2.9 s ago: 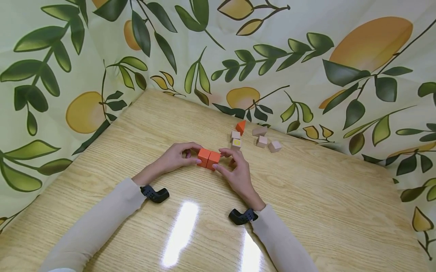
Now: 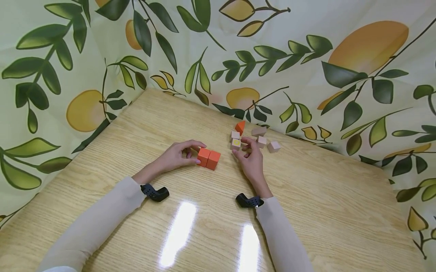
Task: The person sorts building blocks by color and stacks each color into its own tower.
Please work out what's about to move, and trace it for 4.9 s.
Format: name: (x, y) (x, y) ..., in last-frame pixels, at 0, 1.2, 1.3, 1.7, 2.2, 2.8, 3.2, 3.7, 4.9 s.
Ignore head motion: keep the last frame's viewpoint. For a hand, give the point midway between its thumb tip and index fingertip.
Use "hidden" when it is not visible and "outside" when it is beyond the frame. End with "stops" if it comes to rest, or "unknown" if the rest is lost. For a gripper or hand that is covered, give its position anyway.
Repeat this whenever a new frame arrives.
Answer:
orange triangular block: (240, 127) (240, 127) (240, 127) (240, 128) (239, 128) (239, 128) (244, 136) (247, 150) (244, 157)
right hand: (240, 144) (249, 131) (248, 130) (242, 126) (241, 125) (241, 126) (244, 133) (244, 148) (246, 158)

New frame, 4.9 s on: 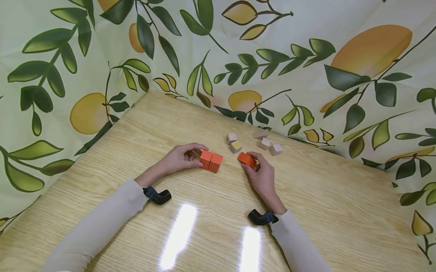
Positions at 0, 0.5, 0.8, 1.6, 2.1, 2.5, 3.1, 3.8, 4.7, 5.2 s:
orange triangular block: (247, 159) (246, 161) (243, 160) (226, 151) (217, 150) (212, 154) stops
right hand: (248, 160) (248, 161) (246, 160) (230, 151) (220, 151) (215, 154) (212, 155) (221, 158) stops

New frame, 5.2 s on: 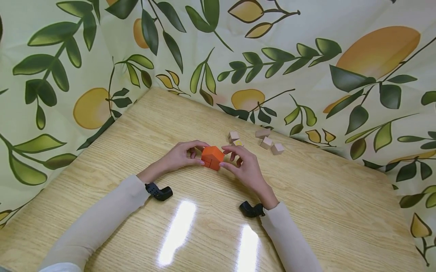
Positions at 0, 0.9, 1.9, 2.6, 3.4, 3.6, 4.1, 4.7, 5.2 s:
left hand: (208, 156) (208, 153) (208, 153) (207, 152) (208, 152) (208, 152) (204, 148) (207, 128) (217, 130)
right hand: (222, 157) (221, 156) (221, 155) (220, 156) (221, 156) (222, 155) (243, 148) (250, 146) (245, 146)

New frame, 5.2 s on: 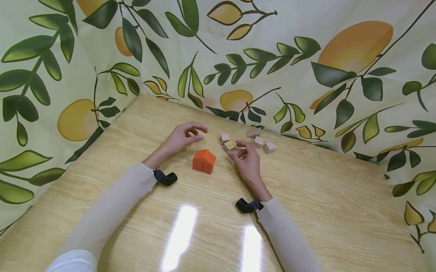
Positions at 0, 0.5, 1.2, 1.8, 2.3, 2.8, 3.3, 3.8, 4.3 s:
wooden cube with yellow face: (230, 146) (229, 146) (221, 146) (217, 147) (217, 144) (219, 136) (231, 143) (246, 156) (255, 171)
left hand: (205, 133) (209, 138) (212, 142) (216, 145) (215, 144) (217, 138) (229, 143) (245, 158) (255, 173)
right hand: (235, 147) (233, 147) (223, 147) (221, 148) (220, 145) (223, 138) (236, 144) (253, 159) (261, 172)

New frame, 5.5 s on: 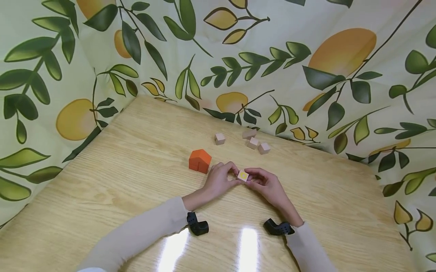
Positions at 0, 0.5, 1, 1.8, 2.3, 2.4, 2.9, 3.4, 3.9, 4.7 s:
right hand: (249, 179) (248, 179) (248, 179) (249, 177) (257, 159) (255, 154) (241, 145) (231, 141) (227, 138) (223, 140)

